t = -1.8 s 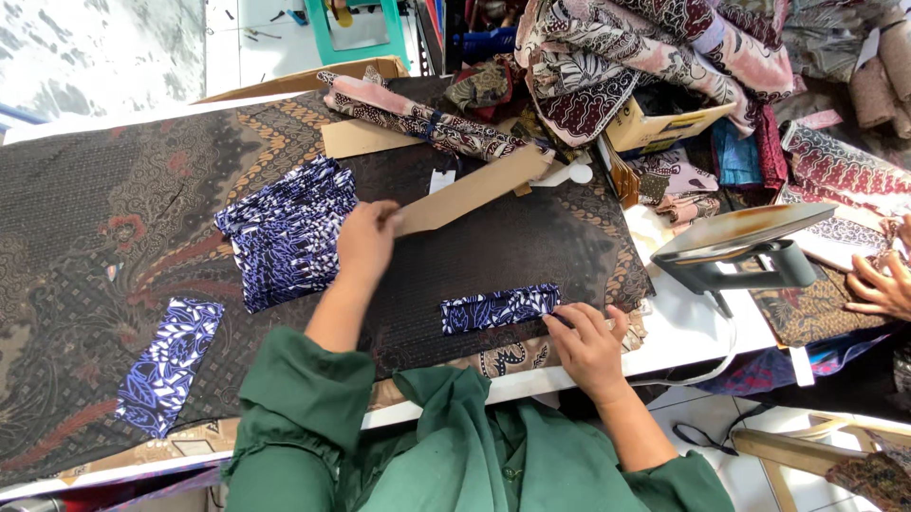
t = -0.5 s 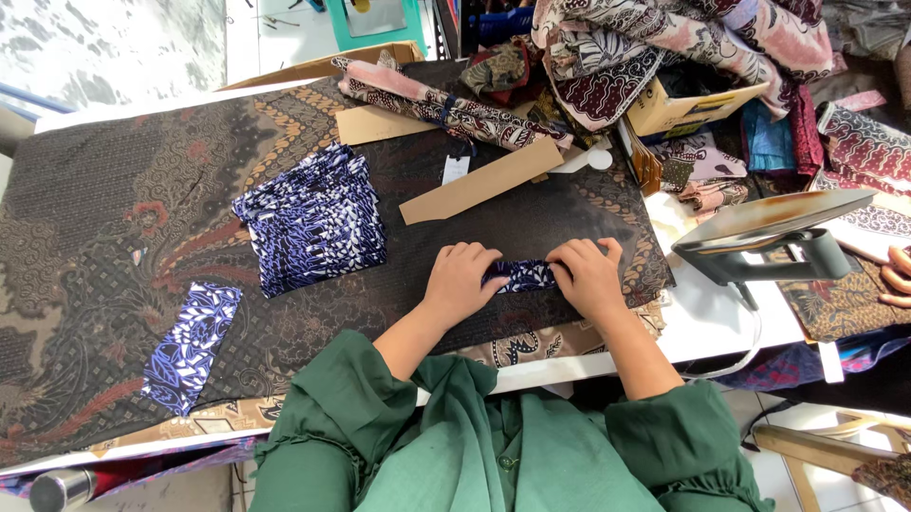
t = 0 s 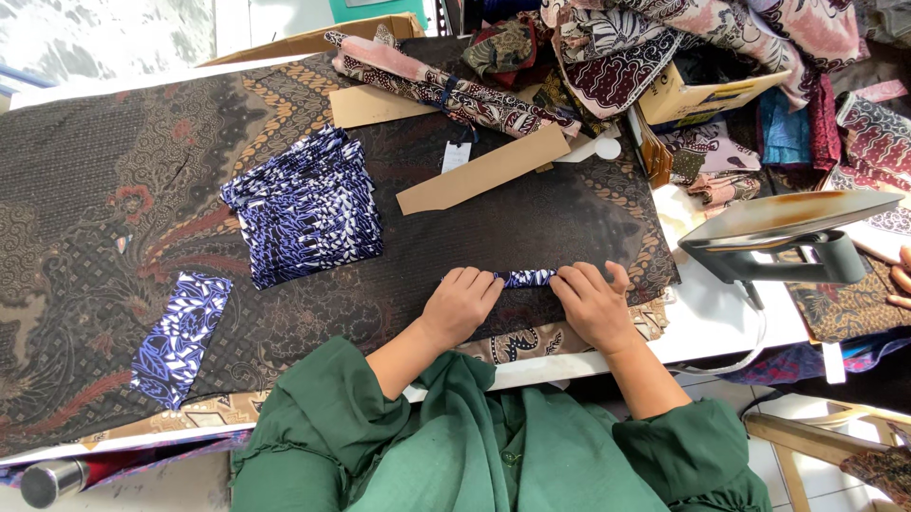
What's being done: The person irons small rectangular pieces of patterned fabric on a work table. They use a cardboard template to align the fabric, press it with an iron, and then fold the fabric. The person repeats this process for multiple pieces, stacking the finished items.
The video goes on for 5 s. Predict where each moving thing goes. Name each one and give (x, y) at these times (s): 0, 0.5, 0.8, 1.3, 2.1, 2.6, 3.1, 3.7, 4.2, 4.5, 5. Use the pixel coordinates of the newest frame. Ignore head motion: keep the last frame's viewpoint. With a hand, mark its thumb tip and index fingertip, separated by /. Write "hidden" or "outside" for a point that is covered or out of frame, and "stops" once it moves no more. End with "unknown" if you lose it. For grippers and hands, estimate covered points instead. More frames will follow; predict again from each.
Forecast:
grey electric clothes iron: (783, 239) (783, 239) (783, 239) (678, 227) (600, 269) (549, 270) (503, 264) (494, 258) (489, 259) (488, 259) (502, 256)
blue and white patterned fabric piece: (521, 279) (503, 283) (507, 283) (504, 280) (495, 284) (471, 285) (441, 288) (445, 286) (447, 288) (442, 288) (467, 282)
left hand: (489, 298)/(499, 278) (496, 311)/(505, 280) (509, 316)/(521, 280) (506, 316)/(517, 279) (450, 303)/(457, 283) (441, 303)/(451, 281) (411, 304)/(418, 283) (418, 306)/(422, 286) (420, 302)/(421, 287) (419, 304)/(421, 286) (433, 297)/(432, 283)
right hand: (565, 285)/(554, 280) (567, 288)/(555, 278) (622, 290)/(634, 281) (677, 245)/(710, 241) (570, 278)/(605, 270) (520, 283)/(549, 265) (477, 284)/(504, 263) (483, 283)/(510, 265) (481, 282)/(509, 265) (475, 282)/(504, 263) (466, 274)/(489, 250)

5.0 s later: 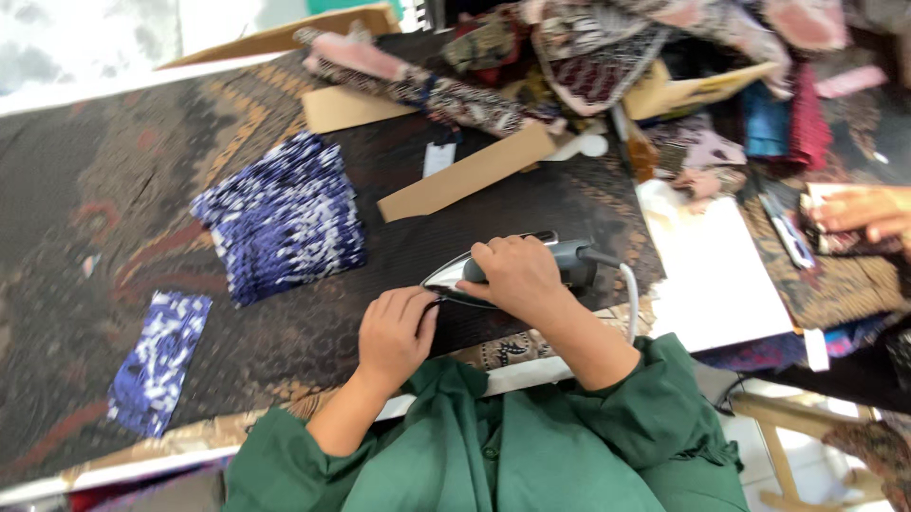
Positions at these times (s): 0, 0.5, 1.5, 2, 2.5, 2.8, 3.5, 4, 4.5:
grey electric clothes iron: (505, 272) (723, 207) (715, 228) stops
long tapered cardboard template: (467, 175) (467, 175) (467, 175) (467, 175) (467, 175) (467, 175) (467, 175) (483, 192) (457, 285)
blue and white patterned fabric piece: (462, 290) (487, 282) (287, 297) (293, 299) hidden hidden hidden hidden hidden
blue and white patterned fabric piece: (159, 363) (159, 363) (159, 363) (160, 365) (236, 355) (471, 355) (470, 290) stops
left hand: (432, 313)/(430, 299) (431, 308)/(432, 294) (221, 328)/(209, 323) (134, 369)/(104, 380) (228, 340)/(225, 329) (459, 346)/(468, 320) (453, 300)/(443, 263) (437, 239)/(438, 201) (404, 317)/(417, 292)
right hand: (464, 286)/(486, 261) (760, 191)/(756, 199) unknown

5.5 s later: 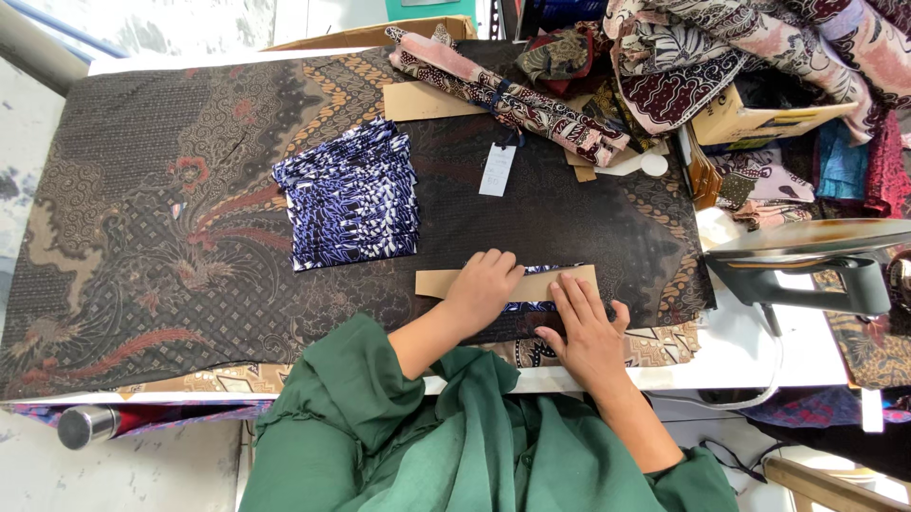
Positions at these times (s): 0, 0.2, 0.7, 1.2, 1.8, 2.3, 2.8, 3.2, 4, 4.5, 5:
grey electric clothes iron: (804, 265) (804, 265) (804, 265) (804, 265) (804, 265) (804, 265) (663, 234) (585, 262) (530, 266) (647, 268) (818, 259)
long tapered cardboard template: (505, 284) (504, 283) (498, 285) (496, 286) (500, 287) (506, 286) (504, 285) (495, 286) (474, 289) (508, 290) (512, 287)
blue and white patterned fabric piece: (528, 287) (526, 285) (520, 283) (510, 284) (518, 284) (518, 284) (516, 286) (497, 276) (523, 279) stops
left hand: (509, 286)/(521, 266) (512, 303)/(518, 268) (481, 301)/(485, 265) (457, 272)/(456, 267) (487, 298)/(492, 276) (493, 298)/(505, 265) (494, 297)/(505, 266) (469, 303)/(474, 278) (458, 301)/(452, 270) (464, 303)/(469, 273) (467, 305)/(472, 283)
right hand: (540, 329)/(557, 285) (555, 304)/(567, 264) (558, 298)/(562, 266) (557, 298)/(563, 267) (556, 299)/(561, 268) (758, 301)/(863, 328) (636, 230)/(682, 229) (537, 265)/(574, 252) (482, 273)/(511, 256) (614, 248)/(648, 248) outside/(877, 267)

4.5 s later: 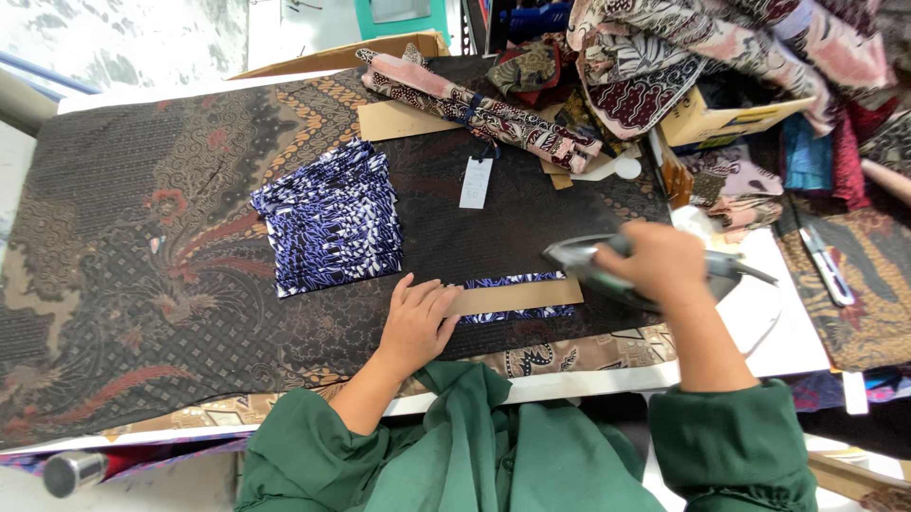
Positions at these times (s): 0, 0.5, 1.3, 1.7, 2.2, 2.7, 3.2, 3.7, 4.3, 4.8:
grey electric clothes iron: (633, 267) (798, 246) (801, 247) (801, 247) (801, 247) (801, 247) (639, 316) (611, 313) (553, 314) (538, 318)
blue and white patterned fabric piece: (512, 297) (512, 297) (512, 297) (510, 295) (532, 291) (529, 289) (525, 286) (509, 288) (489, 289) (494, 288)
left hand: (456, 315)/(458, 286) (459, 316)/(462, 295) (477, 324)/(474, 304) (516, 320)/(518, 312) (519, 312)/(540, 301) (508, 307)/(540, 307) (507, 306)/(540, 305) (490, 316)/(480, 308) (456, 317)/(451, 308) (444, 318)/(443, 300)
right hand: (600, 249)/(633, 247) (891, 261)/(854, 251) (561, 302)/(555, 282) (557, 305)/(557, 281) (564, 300)/(564, 276) (846, 274)/(910, 280) (603, 311)/(641, 305) (568, 314)/(600, 311) (510, 322)/(540, 312) (495, 326)/(526, 315)

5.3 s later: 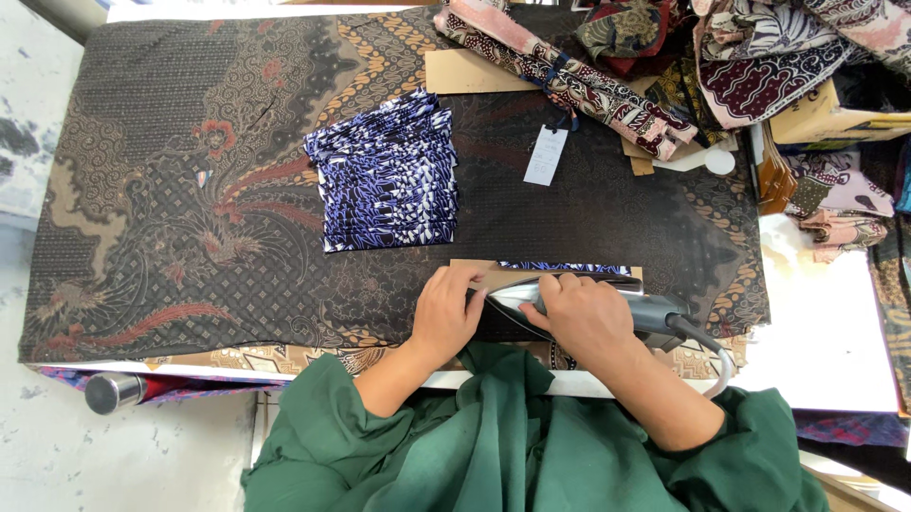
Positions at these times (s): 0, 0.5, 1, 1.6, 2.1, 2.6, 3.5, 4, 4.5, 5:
grey electric clothes iron: (584, 309) (728, 311) outside outside stops
long tapered cardboard template: (534, 279) (554, 281) (550, 278) (556, 281) (372, 289) (192, 248) stops
blue and white patterned fabric piece: (564, 269) (564, 269) (564, 269) (574, 284) (580, 283) (573, 287) (578, 274) (582, 278) (573, 289) (564, 288)
left hand: (482, 293)/(481, 274) (497, 316)/(507, 297) (477, 283)/(478, 249) (485, 278)/(484, 259) (289, 294)/(300, 284) (156, 293)/(137, 284) (527, 266)/(531, 247) (549, 272)/(552, 256) (525, 304)/(543, 283) (506, 304)/(522, 285)
right hand: (525, 307)/(557, 296) (727, 275)/(762, 275) outside (647, 268)/(642, 267) (659, 267)/(654, 260) (634, 313)/(633, 300) (659, 274)/(664, 266) (623, 271)/(621, 265) (625, 305)/(611, 296) (625, 313)/(612, 296)

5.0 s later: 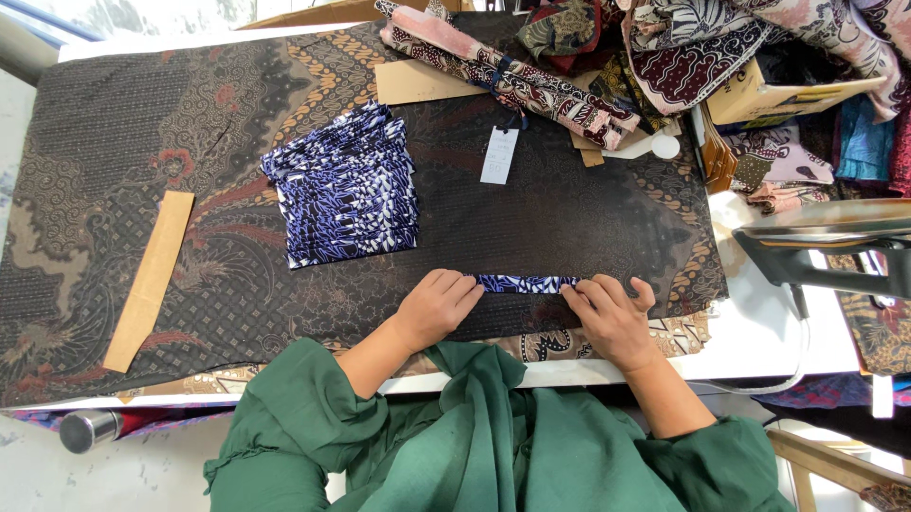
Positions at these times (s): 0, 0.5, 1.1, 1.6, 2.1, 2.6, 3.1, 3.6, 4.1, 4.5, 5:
grey electric clothes iron: (826, 245) (826, 245) (826, 245) (826, 245) (826, 245) (774, 235) (658, 298) (572, 282) (576, 281) (547, 279) (524, 269)
blue and white patterned fabric piece: (521, 284) (520, 284) (523, 284) (523, 286) (520, 288) (524, 286) (517, 282) (475, 284) (476, 282) (455, 280) hidden
left hand: (467, 306)/(480, 285) (506, 315)/(540, 281) (510, 312)/(550, 283) (508, 312)/(553, 283) (509, 313)/(550, 283) (510, 310)/(554, 282) (505, 314)/(531, 280) (447, 315)/(457, 287) (441, 308)/(449, 286) (442, 301)/(442, 285) (440, 291)/(440, 271)
right hand: (581, 302)/(566, 287) (592, 306)/(578, 289) (588, 299)/(585, 291) (590, 299)/(586, 292) (666, 294)/(685, 290) (763, 259)/(804, 264) (609, 301)/(650, 293) (532, 297)/(565, 280) (540, 293)/(574, 280) (509, 294)/(540, 271) (465, 292)/(489, 271)

